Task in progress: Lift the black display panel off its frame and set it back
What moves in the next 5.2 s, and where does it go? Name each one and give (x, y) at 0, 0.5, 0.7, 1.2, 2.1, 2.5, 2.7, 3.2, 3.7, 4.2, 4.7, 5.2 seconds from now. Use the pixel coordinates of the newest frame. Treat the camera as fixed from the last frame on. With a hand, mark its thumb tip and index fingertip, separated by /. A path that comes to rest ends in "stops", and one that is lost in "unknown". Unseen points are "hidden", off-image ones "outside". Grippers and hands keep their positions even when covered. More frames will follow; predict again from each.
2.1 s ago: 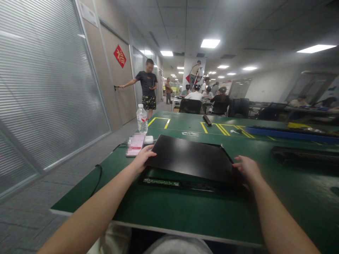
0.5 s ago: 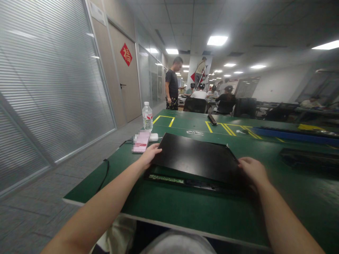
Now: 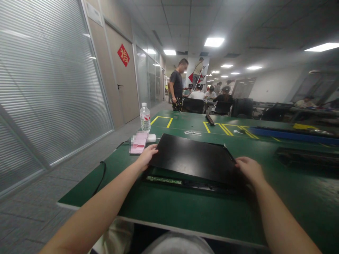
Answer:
left hand: (160, 151)/(160, 146) (160, 152)/(160, 146) (160, 152)/(161, 146) (160, 155)/(160, 150) (154, 154)/(160, 155) (152, 155)/(159, 153) (152, 155)/(159, 153) (153, 155)/(159, 154) (152, 156)/(159, 154) (153, 155)/(159, 153) (162, 167)/(166, 156) (161, 176)/(169, 160)
right hand: (238, 162)/(235, 162) (238, 163)/(235, 162) (238, 163)/(235, 162) (237, 163)/(235, 162) (238, 163)/(235, 162) (238, 164)/(235, 162) (237, 164)/(234, 162) (237, 164)/(234, 162) (237, 164)/(235, 162) (237, 164)/(235, 163) (235, 163)/(233, 162) (231, 168)/(224, 162)

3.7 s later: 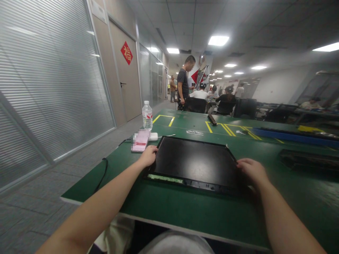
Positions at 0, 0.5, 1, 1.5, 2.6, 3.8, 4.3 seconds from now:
left hand: (154, 154)/(160, 153) (154, 154)/(160, 152) (163, 165)/(167, 154) (162, 175)/(171, 159) (157, 154)/(160, 148) (161, 149)/(161, 143) (165, 151)/(160, 144)
right hand: (239, 164)/(237, 163) (239, 165)/(237, 163) (237, 163)/(234, 162) (232, 168)/(225, 163) (240, 166)/(239, 161) (240, 166)/(238, 164) (239, 166)/(237, 164)

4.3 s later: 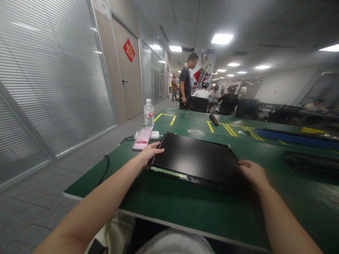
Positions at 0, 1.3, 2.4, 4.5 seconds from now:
black display panel: (198, 157) (196, 157) (199, 151) (265, 153)
left hand: (166, 150)/(161, 142) (167, 153)/(165, 145) (167, 147)/(167, 137) (160, 158)/(169, 155)
right hand: (241, 167)/(238, 164) (239, 167)/(237, 164) (241, 162)/(241, 159) (280, 163)/(292, 164)

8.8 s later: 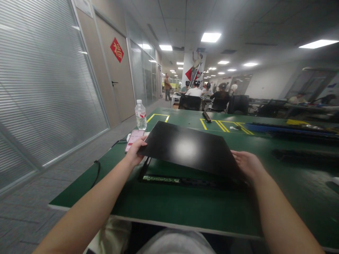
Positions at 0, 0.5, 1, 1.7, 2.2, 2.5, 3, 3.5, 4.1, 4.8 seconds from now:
left hand: (146, 145)/(151, 137) (150, 143)/(150, 138) (152, 148)/(150, 142) (156, 152)/(153, 145) (157, 152)/(153, 146) (157, 152)/(154, 146) (158, 153)/(159, 144) stops
right hand: (236, 154)/(231, 150) (234, 154)/(231, 148) (232, 154)/(231, 152) (235, 154)/(234, 154) (234, 155)/(233, 154) (232, 156)/(231, 155) (232, 157)/(231, 156) stops

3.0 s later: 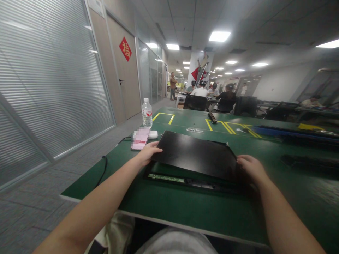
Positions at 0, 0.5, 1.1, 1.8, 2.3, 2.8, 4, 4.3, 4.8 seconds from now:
left hand: (163, 152)/(164, 143) (163, 152)/(162, 144) (162, 151)/(164, 144) (162, 151)/(163, 144) (162, 152)/(162, 144) (162, 152)/(162, 144) (162, 152)/(162, 146) (161, 153)/(161, 149) (160, 153)/(160, 152)

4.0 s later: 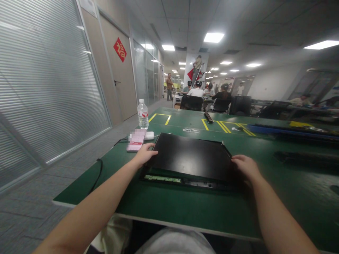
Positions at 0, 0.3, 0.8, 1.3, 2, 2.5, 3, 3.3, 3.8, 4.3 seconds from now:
left hand: (159, 153)/(159, 147) (158, 154)/(158, 150) (157, 154)/(156, 153) (154, 154)/(158, 150) (145, 149)/(127, 137) (150, 148)/(142, 142) (152, 153)/(151, 155) (152, 153)/(152, 155) (156, 151)/(157, 148) (158, 146)/(156, 144)
right hand: (234, 160)/(232, 160) (234, 160)/(232, 160) (234, 160)/(232, 160) (234, 160)/(232, 160) (234, 160)/(232, 160) (233, 160)/(232, 160) (236, 162)/(235, 159) (236, 166)/(234, 160) stops

